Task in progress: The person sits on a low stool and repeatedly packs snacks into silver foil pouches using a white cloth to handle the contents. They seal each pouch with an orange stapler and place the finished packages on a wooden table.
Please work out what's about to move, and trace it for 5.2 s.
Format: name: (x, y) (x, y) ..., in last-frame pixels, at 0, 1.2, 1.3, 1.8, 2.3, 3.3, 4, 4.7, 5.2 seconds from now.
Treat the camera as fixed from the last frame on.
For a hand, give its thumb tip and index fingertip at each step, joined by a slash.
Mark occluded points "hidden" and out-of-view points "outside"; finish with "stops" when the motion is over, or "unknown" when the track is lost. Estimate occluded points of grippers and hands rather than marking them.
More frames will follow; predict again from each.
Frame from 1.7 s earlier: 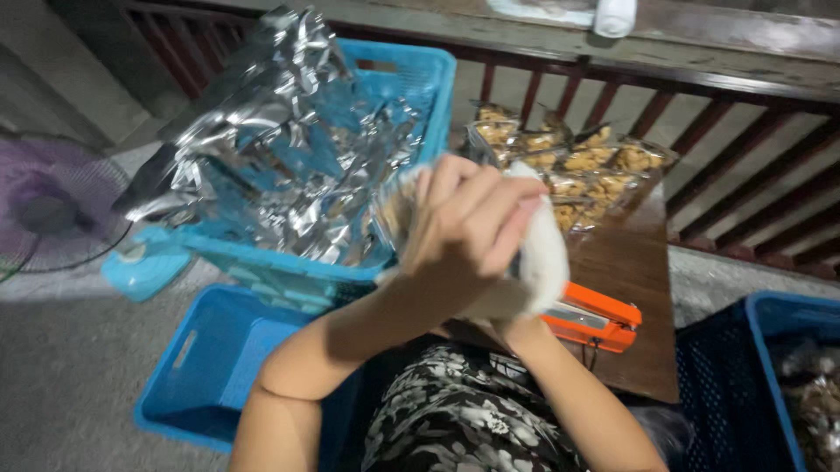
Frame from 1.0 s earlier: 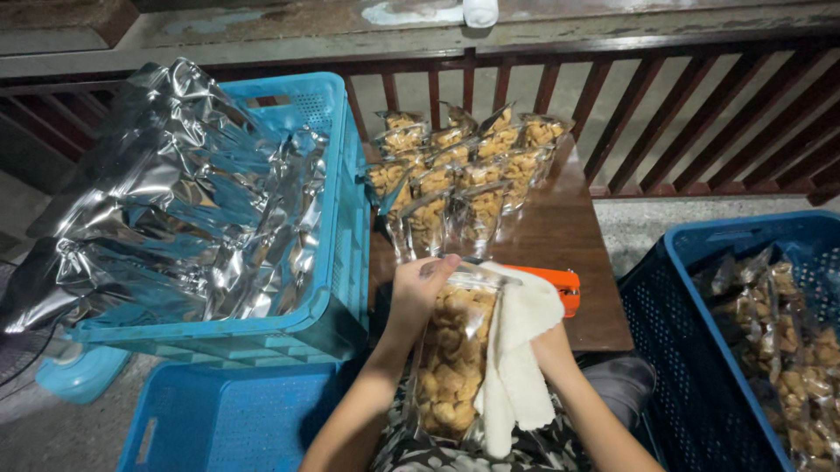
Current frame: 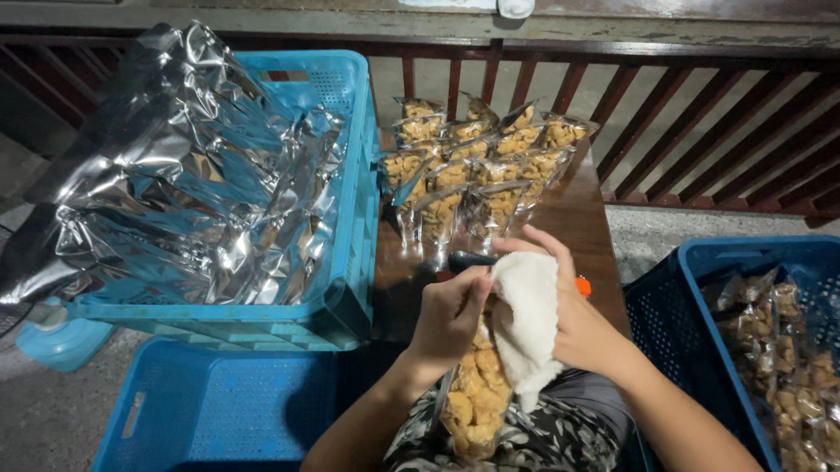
white cloth: (528, 319) (578, 267) (511, 301) (520, 297) (521, 296) (508, 332) (488, 310) (503, 335) (520, 350)
clear-front foil snack pouch: (475, 380) (485, 354) (480, 366) (457, 344) (465, 341) (477, 257) (446, 241) (439, 256) (484, 266)
left hand: (486, 276)/(499, 276) (476, 269)/(479, 266) (494, 276)/(494, 267) (457, 248)/(463, 257) (468, 249)/(475, 252) (480, 263)/(470, 232) (442, 268)/(451, 261) (403, 264)/(438, 240) (461, 255)/(469, 238)
right hand: (505, 325)/(491, 285) (545, 302)/(539, 261) (525, 297)/(508, 259) (536, 287)/(516, 260) (529, 286)/(515, 254) (491, 342)/(492, 308) (457, 291)/(447, 262) (492, 300)/(503, 283) (501, 348)/(501, 323)

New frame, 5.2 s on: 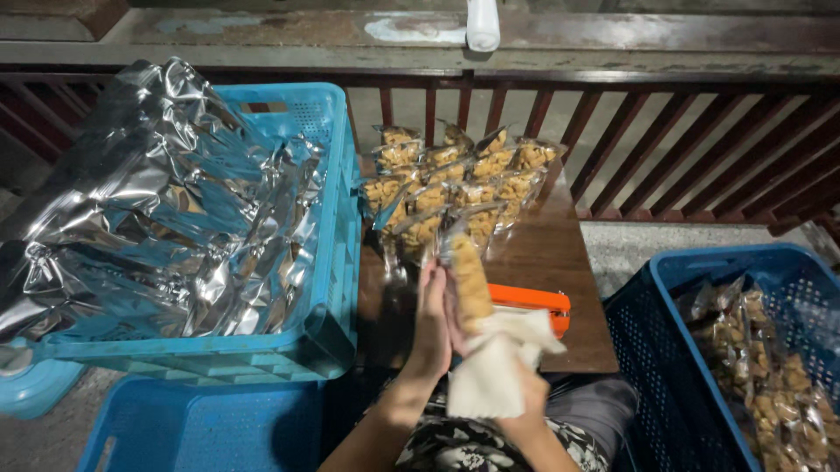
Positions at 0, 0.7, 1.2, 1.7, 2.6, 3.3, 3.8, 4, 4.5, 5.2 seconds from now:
white cloth: (499, 364) (486, 359) (548, 384) (646, 304) (572, 250) (413, 282) (287, 302) (297, 289) (346, 297) (523, 343)
clear-front foil snack pouch: (465, 286) (458, 277) (489, 321) (595, 243) (530, 166) stops
clear-front foil snack pouch: hidden hidden hidden hidden hidden hidden (49, 233) (71, 207) (267, 278) (437, 320)
left hand: (440, 275)/(447, 258) (449, 306)/(450, 286) (474, 301)/(488, 279) (563, 237)/(562, 222) (546, 221)/(539, 203) (340, 212)/(334, 208) (114, 191)/(69, 191) (140, 179)/(120, 178) (320, 264)/(311, 248) (529, 355)/(543, 338)
right hand: (481, 364)/(479, 339) (454, 329)/(478, 278) (564, 336)/(558, 307) (664, 242)/(660, 220) (567, 192)/(576, 195) (424, 247)/(402, 233) (287, 235)/(261, 224) (296, 228)/(274, 219) (332, 257)/(341, 220) (510, 360)/(523, 337)

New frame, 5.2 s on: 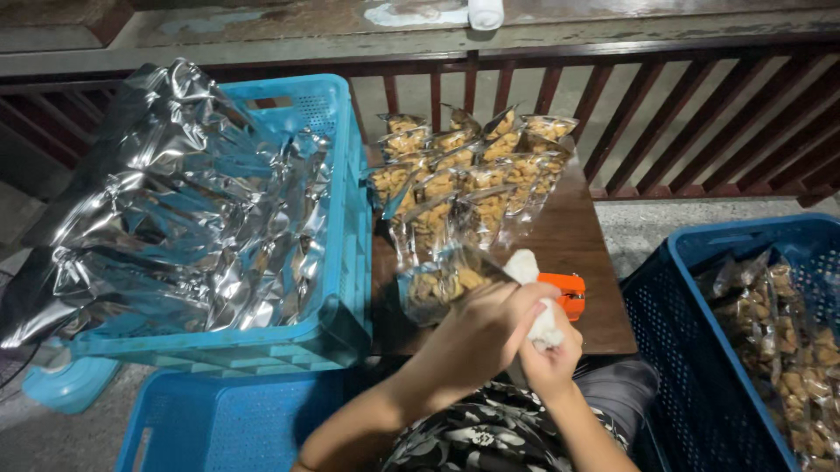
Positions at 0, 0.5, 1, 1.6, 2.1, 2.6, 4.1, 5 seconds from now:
white cloth: (535, 308) (539, 340) (555, 341) (583, 308) (541, 287) (529, 302) (513, 292) (497, 313)
clear-front foil snack pouch: (449, 286) (485, 305) (497, 349) (474, 343) (472, 359) (472, 358) (467, 347) (454, 347)
left hand: (538, 311)/(551, 294) (543, 322)/(545, 313) (515, 296)/(505, 274) (492, 270)/(486, 269) (498, 282)/(502, 266) (505, 281)/(499, 269) (468, 263)/(480, 265) (491, 277)/(488, 267)
right hand: (522, 325)/(535, 302) (528, 341)/(537, 318) (562, 324)/(561, 305) (602, 314)/(596, 286) (536, 320)/(527, 285) (555, 333)/(527, 297) (518, 298)/(516, 273) (491, 288)/(498, 263)

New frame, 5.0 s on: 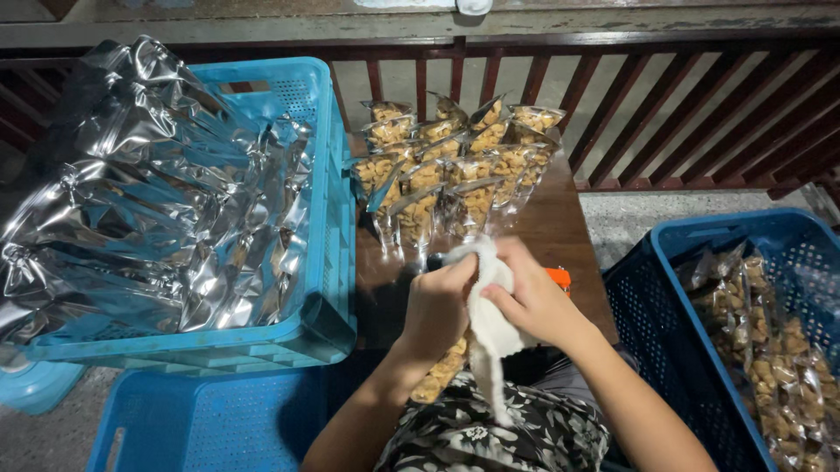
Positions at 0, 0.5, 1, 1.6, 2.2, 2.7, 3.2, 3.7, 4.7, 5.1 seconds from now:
white cloth: (488, 315) (496, 334) (506, 326) (569, 292) (526, 257) (511, 277) (496, 288) (540, 319) (530, 364) (611, 300)
clear-front foil snack pouch: (444, 351) (440, 346) (445, 354) (500, 286) (500, 323) (455, 235) (416, 218) (483, 230) (480, 248) (594, 224)
left hand: (482, 278)/(478, 268) (459, 268)/(461, 273) (465, 270)/(473, 271) (496, 219)/(482, 199) (509, 307)/(510, 248) (458, 289)/(457, 244) (422, 242)/(418, 215) (461, 217)/(463, 193) (473, 233)/(485, 214) (598, 211)/(611, 187)
right hand: (482, 290)/(489, 264) (496, 306)/(502, 295) (493, 296)/(500, 290) (523, 315)/(533, 288) (505, 305)/(524, 254) (476, 310)/(485, 271) (489, 316)/(510, 263) (527, 329)/(529, 303) (518, 340)/(540, 285) (620, 236)/(624, 215)

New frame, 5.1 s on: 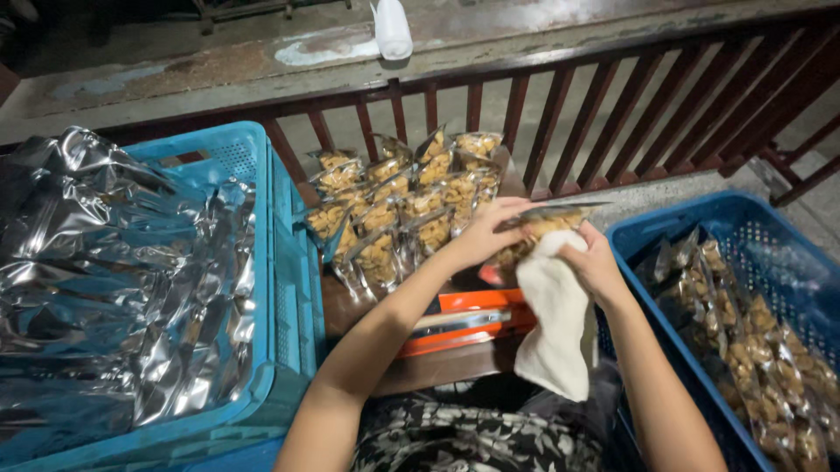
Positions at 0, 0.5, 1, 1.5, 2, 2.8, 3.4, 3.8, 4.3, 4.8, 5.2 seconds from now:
white cloth: (556, 312) (511, 257) (519, 255) (415, 320) (324, 324) (379, 335) (484, 386) (494, 387) (441, 381) (475, 357) (451, 389)
clear-front foil snack pouch: (535, 236) (488, 202) (476, 203) stops
clear-front foil snack pouch: hidden hidden hidden hidden outside (151, 328) (409, 377) (410, 413) (396, 427) (397, 415) (399, 434)
left hand: (524, 231)/(530, 206) (482, 202)/(458, 196) (491, 219)/(491, 211) (373, 211)/(378, 203) (22, 232)/outside (224, 287)/(217, 300) (413, 337)/(389, 308) (399, 316)/(408, 318) (403, 323)/(409, 316) (410, 321)/(403, 320) (409, 332)/(415, 323)
right hand: (551, 249)/(552, 227) (490, 213)/(495, 195) (500, 215)/(499, 217) (396, 281)/(384, 264) (274, 337)/(264, 301) (338, 302)/(326, 276) (477, 353)/(463, 329) (495, 361)/(486, 329) (432, 355)/(428, 309) (456, 335)/(467, 292) (433, 351)/(431, 315)

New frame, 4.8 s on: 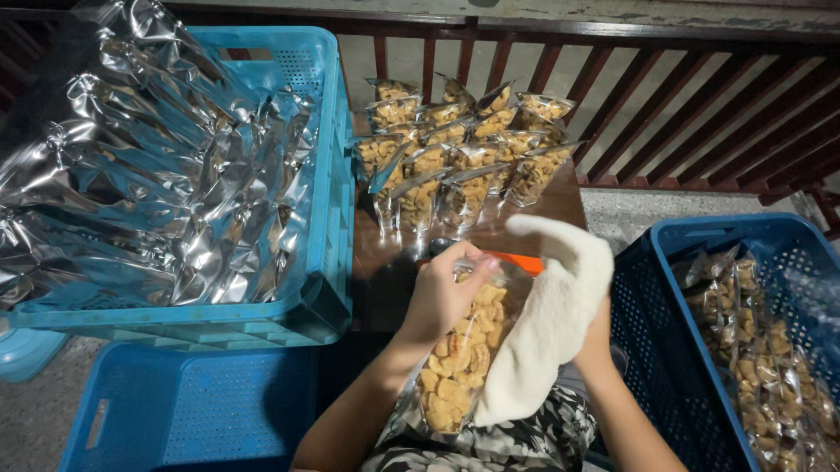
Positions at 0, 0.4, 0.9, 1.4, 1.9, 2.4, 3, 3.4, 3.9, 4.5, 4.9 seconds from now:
white cloth: (551, 315) (522, 339) (520, 335) (520, 293) (567, 298) (514, 310) (513, 297) (549, 269) (528, 309) (520, 279) (525, 272)
clear-front foil snack pouch: (462, 351) (462, 368) (459, 373) (461, 365) (476, 340) (454, 349) (457, 345) (473, 314) (481, 270) (493, 244) (497, 263)
left hand: (494, 265)/(482, 263) (493, 276)/(496, 269) (490, 261)/(497, 262) (486, 257)/(490, 262) (478, 256)/(486, 254) (487, 265)/(494, 259) (481, 260)/(492, 249) (465, 225)/(473, 230) (449, 184)/(457, 190) (481, 269)/(501, 228) (512, 304)/(499, 233)
right hand: (536, 289)/(557, 250) (508, 300)/(516, 264) (503, 293)/(500, 253) (512, 295)/(506, 258) (568, 280)/(579, 246) (510, 274)/(498, 251) (516, 278)/(512, 259) (545, 269)/(558, 246) (523, 298)/(503, 275) (501, 299)/(506, 245) (529, 252)/(538, 222)

